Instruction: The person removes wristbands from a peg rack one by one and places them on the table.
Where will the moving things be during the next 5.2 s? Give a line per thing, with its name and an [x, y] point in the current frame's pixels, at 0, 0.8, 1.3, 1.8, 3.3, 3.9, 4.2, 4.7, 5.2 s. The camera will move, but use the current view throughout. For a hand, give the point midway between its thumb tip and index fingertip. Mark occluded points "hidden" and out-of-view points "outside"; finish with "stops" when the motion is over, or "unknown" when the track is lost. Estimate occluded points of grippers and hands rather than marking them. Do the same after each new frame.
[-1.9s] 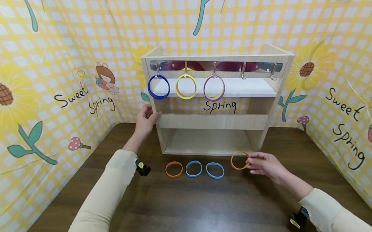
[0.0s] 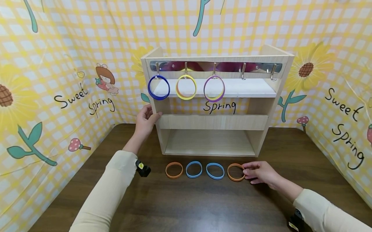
purple wristband: [214, 89] [214, 89] [214, 89] [214, 89] [214, 89] [216, 88] [218, 87] [231, 102] [241, 124]
right hand: [235, 169] [237, 153] [230, 129] [224, 109] [215, 96] [219, 93] [221, 91] [233, 104] [243, 124]

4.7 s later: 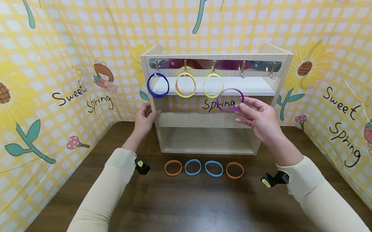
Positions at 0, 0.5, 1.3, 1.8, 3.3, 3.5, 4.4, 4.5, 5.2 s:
purple wristband: [230, 101] [240, 122] [250, 153] [256, 160] [256, 170] stops
right hand: [232, 102] [242, 123] [251, 153] [256, 160] [255, 170] [256, 171] [257, 166] [257, 163] [236, 130]

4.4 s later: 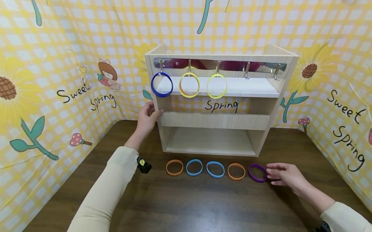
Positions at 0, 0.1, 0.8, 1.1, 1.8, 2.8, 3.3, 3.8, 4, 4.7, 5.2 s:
yellow wristband: [217, 86] [217, 86] [217, 86] [217, 86] [217, 86] [216, 87] [215, 85] [226, 83] [231, 90] [256, 121] [270, 138]
right hand: [259, 168] [259, 164] [238, 131] [226, 119] [218, 97] [214, 94] [217, 89] [227, 89] [233, 95] [258, 122] [271, 139]

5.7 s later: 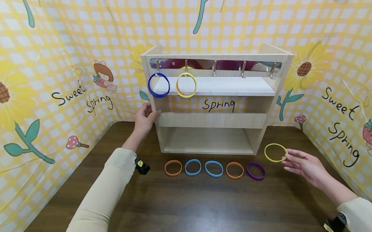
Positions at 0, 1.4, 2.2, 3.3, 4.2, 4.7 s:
yellow wristband: [276, 153] [278, 169] stops
right hand: [278, 152] [275, 170] [280, 166] [235, 130] [192, 102] [183, 98]

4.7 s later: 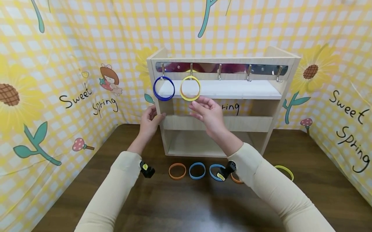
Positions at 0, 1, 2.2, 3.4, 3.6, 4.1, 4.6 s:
yellow wristband: [191, 88] [191, 88] [192, 88] [194, 114] [194, 125] [191, 151] [189, 175]
right hand: [188, 100] [192, 95] [197, 93] [197, 114] [198, 122] [194, 147] [191, 171]

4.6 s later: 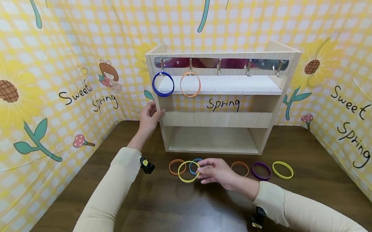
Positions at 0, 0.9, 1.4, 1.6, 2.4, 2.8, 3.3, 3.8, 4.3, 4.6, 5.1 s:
yellow wristband: [189, 171] [187, 187] stops
right hand: [191, 167] [188, 181] [188, 181] [187, 182] [190, 177] [189, 155] [190, 125] [188, 104] [187, 94] [191, 92] [191, 88]

